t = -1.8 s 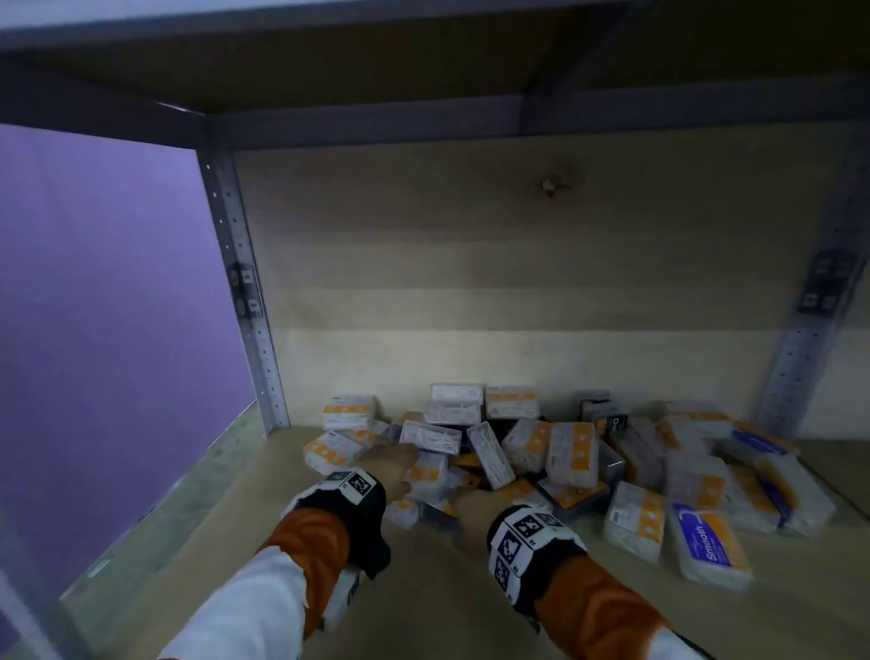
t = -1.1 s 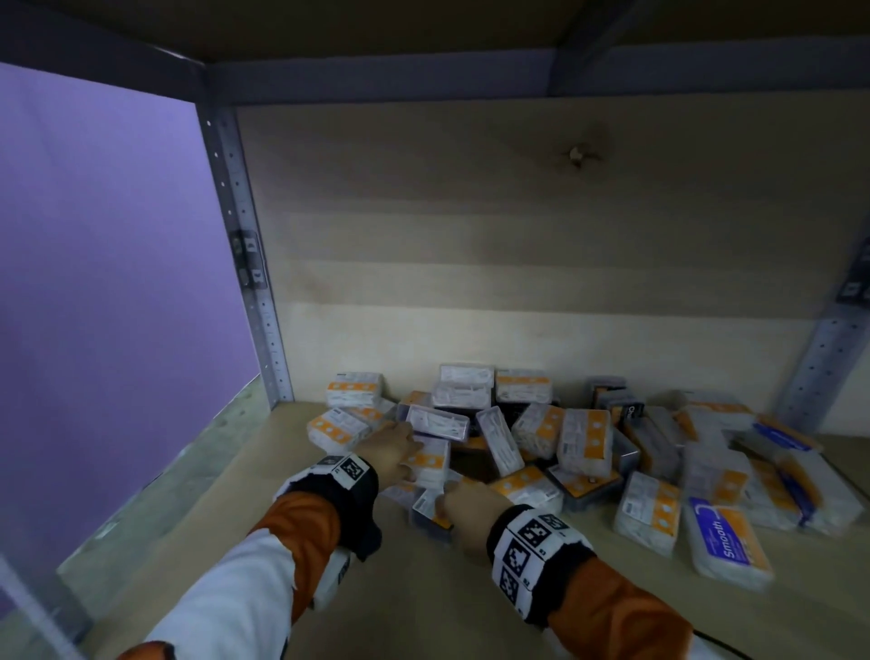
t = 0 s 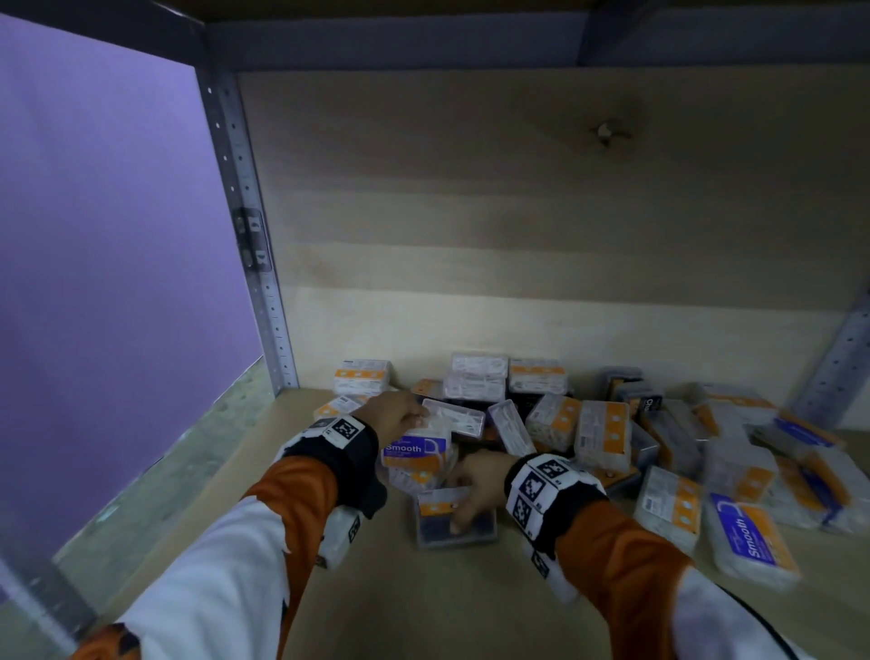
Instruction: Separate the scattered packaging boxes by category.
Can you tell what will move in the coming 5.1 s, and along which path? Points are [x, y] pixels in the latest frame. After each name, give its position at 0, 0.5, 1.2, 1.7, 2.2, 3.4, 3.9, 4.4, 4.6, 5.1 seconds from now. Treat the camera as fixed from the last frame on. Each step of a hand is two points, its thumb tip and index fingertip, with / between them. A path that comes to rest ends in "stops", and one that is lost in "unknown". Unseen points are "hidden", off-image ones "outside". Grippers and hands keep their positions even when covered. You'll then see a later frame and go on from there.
purple-label Smooth floss box: [416, 446] [414, 448] [384, 467] [378, 560] [377, 562] [365, 576] stops
black Charcoal floss box: [454, 518] [455, 506] [485, 507] [563, 595] [568, 605] stops
black Charcoal floss box: hidden hidden hidden [389, 431] [389, 431] [389, 431] [388, 429] [389, 436] [382, 444] [370, 436]
purple-label Smooth floss box: [750, 539] [750, 539] [750, 539] [750, 539] [750, 539] [736, 524] [740, 536] [748, 538] [747, 538] [741, 539]
left hand: [418, 414]/[424, 410] [412, 443]/[423, 411] [383, 467]/[395, 431] [368, 566]/[394, 525] [372, 571]/[397, 523] [390, 442]/[367, 427] [387, 452]/[366, 428] [386, 454]/[360, 443] [381, 437]/[355, 435] [340, 427]/[353, 422]
right hand: [447, 528]/[448, 495] [447, 479]/[455, 481] [494, 511]/[483, 480] [570, 596]/[547, 540] [574, 608]/[556, 548] [704, 531]/[726, 506] [698, 528]/[743, 507] [726, 563]/[764, 536] [731, 568]/[760, 489] [736, 541]/[761, 485]

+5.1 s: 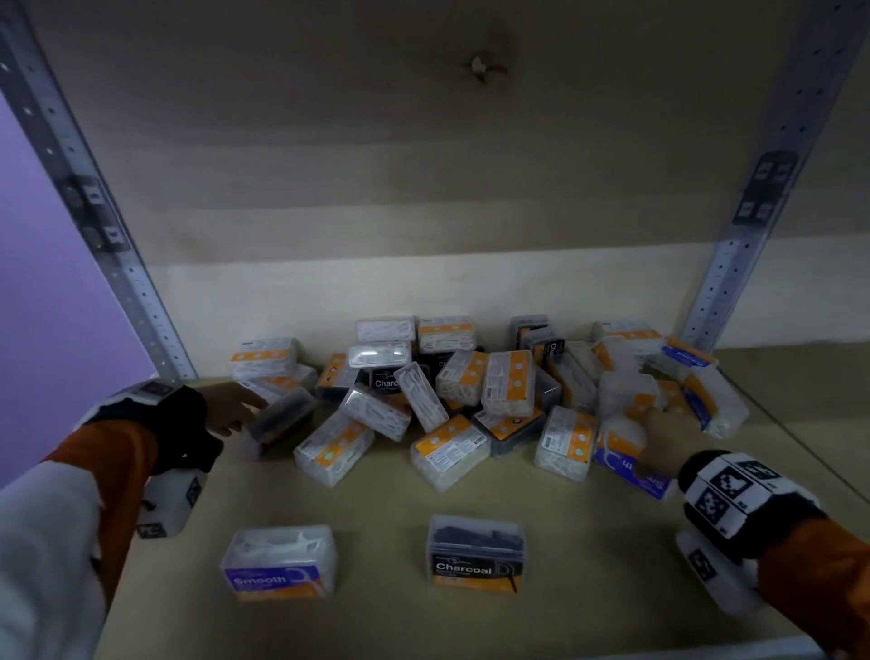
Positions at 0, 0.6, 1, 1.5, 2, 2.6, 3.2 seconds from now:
black Charcoal floss box: [279, 419] [274, 420] [291, 420] [422, 468] [476, 494] [469, 498] [469, 498]
purple-label Smooth floss box: [632, 459] [634, 458] [638, 457] [646, 493] [658, 528] [610, 513] [388, 541]
left hand: [240, 415]/[259, 407] [266, 406]/[258, 396] [279, 427]/[280, 395] [409, 472]/[415, 439] [455, 499]/[465, 465] [446, 490]/[463, 448] [288, 563]/[310, 493]
right hand: [627, 462]/[648, 408] [629, 446]/[641, 426] [633, 450]/[642, 428] [640, 488]/[645, 470] [650, 515]/[645, 489] [601, 505]/[595, 466] [391, 515]/[400, 476]

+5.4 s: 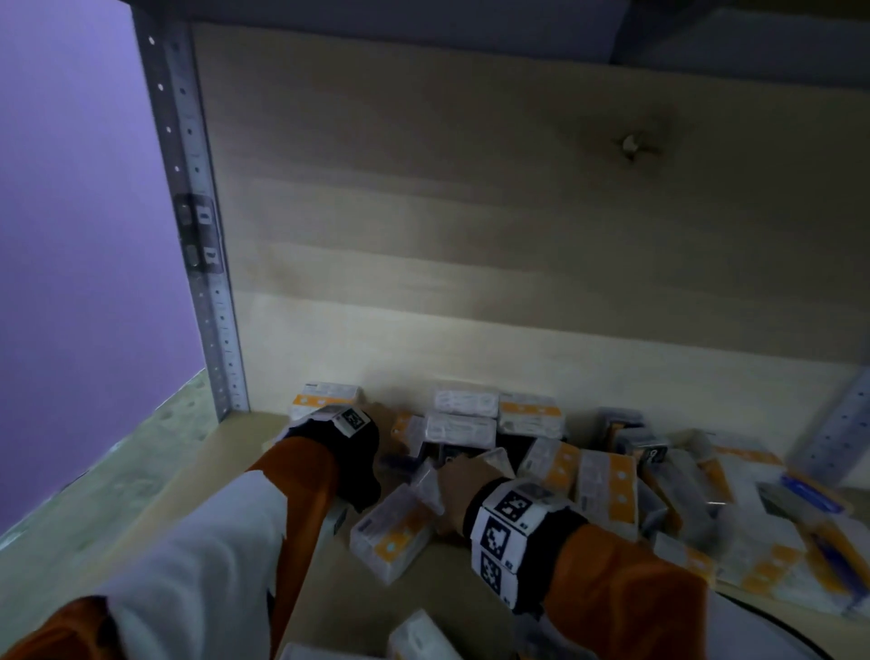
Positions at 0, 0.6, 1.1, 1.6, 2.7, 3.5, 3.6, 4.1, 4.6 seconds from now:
black Charcoal floss box: hidden hidden [395, 445] [383, 451] [383, 452] outside outside outside outside
purple-label Smooth floss box: hidden [432, 477] [446, 480] [445, 475] [533, 494] [834, 616] [855, 641] outside outside

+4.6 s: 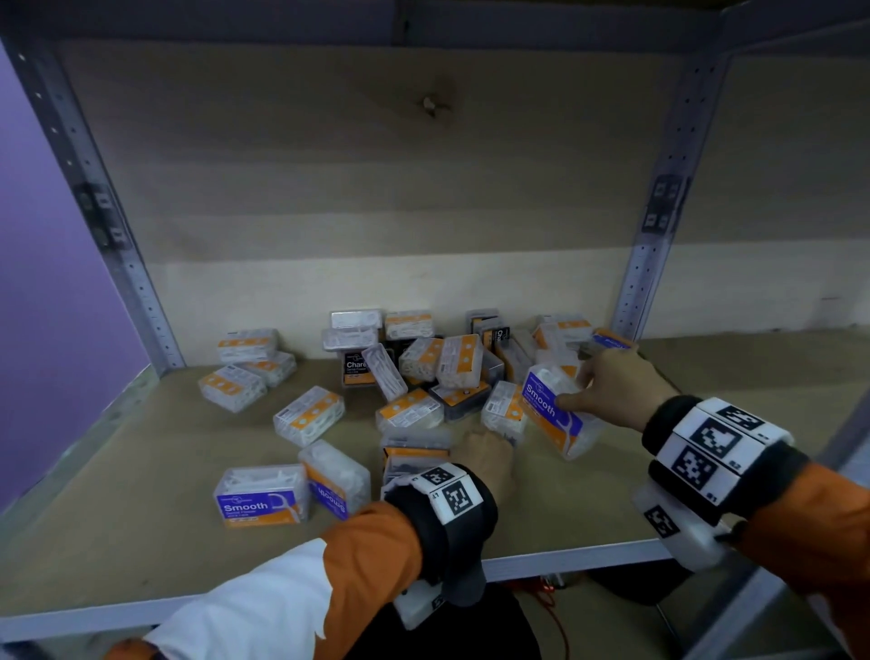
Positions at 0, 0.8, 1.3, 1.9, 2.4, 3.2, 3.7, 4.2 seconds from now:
purple-label Smooth floss box: [262, 495] [262, 495] [284, 499] [282, 501] [282, 499] [263, 497] stops
black Charcoal floss box: [502, 459] [491, 474] stops
purple-label Smooth floss box: [559, 410] [483, 402] [358, 403] [326, 427] [323, 438] stops
left hand: [497, 453]/[489, 453] [444, 453]/[438, 435] [299, 486]/[307, 455] [281, 496]/[289, 462] [282, 490]/[296, 457] [288, 452]/[294, 442] [299, 409]/[302, 393] [315, 426]/[306, 416]
right hand: [551, 399]/[583, 394] [479, 400]/[512, 399] [355, 401]/[377, 388] [327, 423]/[336, 403] [331, 432]/[333, 412] [377, 394]/[367, 385] [506, 383]/[485, 380] [512, 410]/[482, 390]

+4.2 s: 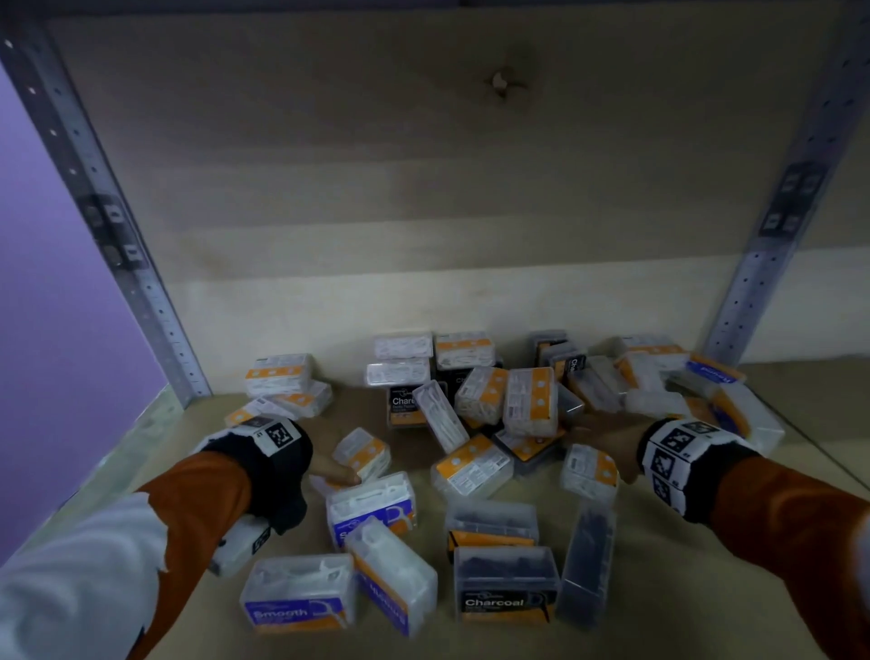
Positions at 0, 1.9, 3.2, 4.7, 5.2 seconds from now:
purple-label Smooth floss box: [356, 457] [330, 449] [331, 447] [289, 505] [294, 510]
purple-label Smooth floss box: [590, 472] [607, 452] [605, 450] [613, 449] [477, 415]
left hand: [359, 479]/[348, 467] [314, 421]/[324, 421] [320, 445]/[321, 420] [271, 518]/[281, 484] [282, 514]/[303, 473]
right hand: [596, 465]/[555, 434] [595, 428]/[594, 419] [607, 440]/[600, 411] [629, 448]/[618, 410] [493, 419]/[475, 384]

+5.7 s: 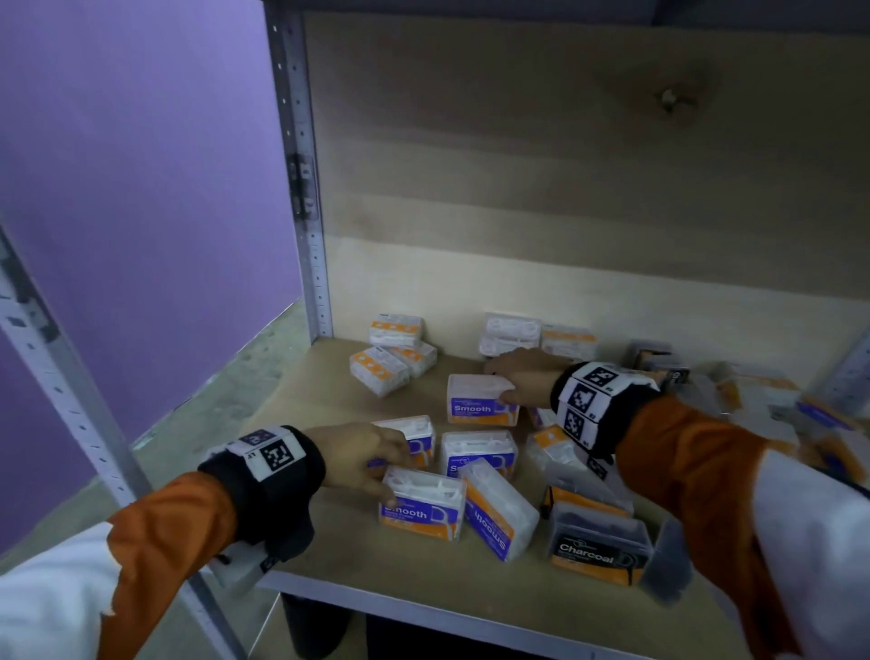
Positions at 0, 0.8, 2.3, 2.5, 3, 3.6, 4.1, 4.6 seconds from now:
purple-label Smooth floss box: [483, 400] [465, 420] stops
purple-label Smooth floss box: [379, 370] [379, 370] [387, 378] [383, 383] [373, 393] [372, 393] [374, 389] [372, 416]
purple-label Smooth floss box: [630, 397] [630, 397] [629, 400] [633, 419] [622, 412] [635, 407] [633, 405] [659, 409]
left hand: [398, 494]/[419, 463] [394, 436]/[407, 429] [381, 390]/[400, 352] [390, 390]/[395, 356] [382, 368]/[377, 382] [378, 363]/[375, 366] [385, 381]/[381, 356] [377, 413]/[383, 384]
right hand: [495, 393]/[482, 369] [482, 418]/[467, 400] [605, 411]/[629, 374] [605, 417]/[628, 388] [640, 417]/[653, 410] [676, 402]/[659, 392] [640, 406]/[643, 379] [667, 412]/[672, 397]

